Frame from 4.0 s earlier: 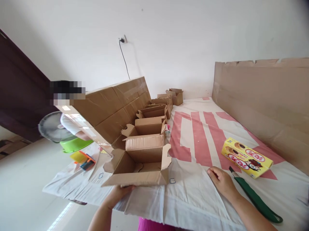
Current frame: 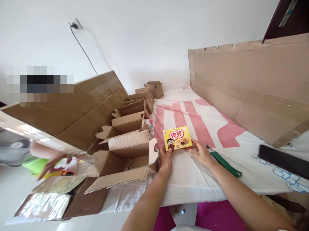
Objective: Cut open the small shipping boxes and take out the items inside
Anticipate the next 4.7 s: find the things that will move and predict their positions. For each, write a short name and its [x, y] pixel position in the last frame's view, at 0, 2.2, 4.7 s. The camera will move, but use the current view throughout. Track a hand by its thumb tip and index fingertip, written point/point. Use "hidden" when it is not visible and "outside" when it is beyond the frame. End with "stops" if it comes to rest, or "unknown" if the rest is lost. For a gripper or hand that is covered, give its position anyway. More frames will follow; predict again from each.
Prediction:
yellow snack box: [177, 139] [133, 185] [125, 178]
left hand: [171, 147]/[165, 145] [130, 191]/[122, 182] [125, 181]/[104, 178]
right hand: [190, 149]/[190, 140] [166, 174]/[163, 167] [150, 183]/[144, 167]

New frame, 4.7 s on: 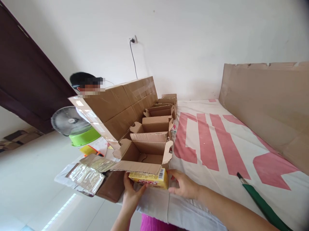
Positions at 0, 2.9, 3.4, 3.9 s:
yellow snack box: [149, 178] [166, 146] hidden hidden
open empty cardboard box with notched flaps: [143, 156] [159, 122] hidden hidden
open cardboard box with notched flaps: [154, 127] hidden [166, 112] [166, 112]
open brown cardboard box: [160, 112] [160, 112] [166, 98] [165, 99]
left hand: [145, 180]/[127, 170] [163, 145]/[150, 135] unknown

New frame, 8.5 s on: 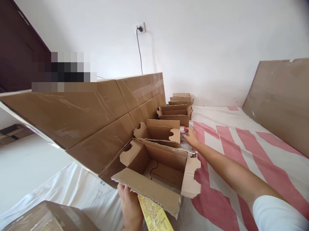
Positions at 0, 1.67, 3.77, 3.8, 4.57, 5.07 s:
yellow snack box: [155, 215] [155, 215] [129, 198] [129, 197] [140, 195] [140, 195]
open cardboard box with notched flaps: [160, 132] [160, 132] [170, 129] stops
small taped shipping box with packets inside: [48, 219] [48, 219] [48, 219] [48, 219] [48, 219] outside
left hand: [134, 184]/[134, 181] [121, 180]/[126, 175] [140, 192]/[142, 184] [141, 192]/[142, 183] outside outside

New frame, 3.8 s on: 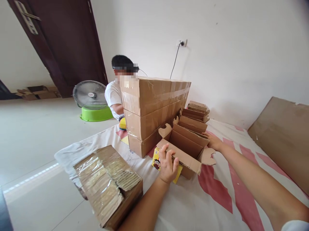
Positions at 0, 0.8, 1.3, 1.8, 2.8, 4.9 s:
yellow snack box: [161, 162] [167, 163] stops
small taped shipping box with packets inside: [109, 184] [109, 184] [120, 194] outside outside outside
left hand: [176, 157]/[175, 154] [191, 185]/[182, 167] [120, 165]/[109, 168] outside/[221, 221] outside/[237, 228] outside
right hand: [206, 143]/[198, 135] outside outside unknown

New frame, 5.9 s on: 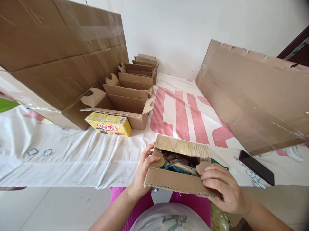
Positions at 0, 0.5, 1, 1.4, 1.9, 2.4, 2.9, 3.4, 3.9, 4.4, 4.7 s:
small taped shipping box with packets inside: [181, 164] [184, 158] [182, 165] [184, 165] [182, 162] [183, 162] [184, 163] [174, 155] [162, 145] [177, 150] [177, 149]
left hand: [162, 172]/[160, 159] [164, 170]/[160, 156] [160, 172]/[162, 166] [163, 172]/[164, 165] [145, 164]/[149, 158] [149, 174]/[158, 157] [158, 172]/[161, 171] [149, 160]/[149, 158] [134, 156]/[135, 157] [158, 167]/[164, 162] [157, 165]/[165, 162]
right hand: [205, 192]/[204, 187] [213, 166]/[208, 161] [200, 162]/[193, 149] [202, 146]/[193, 144] [199, 149]/[193, 146] [196, 150]/[194, 145] [217, 147]/[205, 140] [216, 157]/[205, 143] [205, 167]/[197, 148] [212, 154]/[209, 146] [189, 174]/[181, 157]

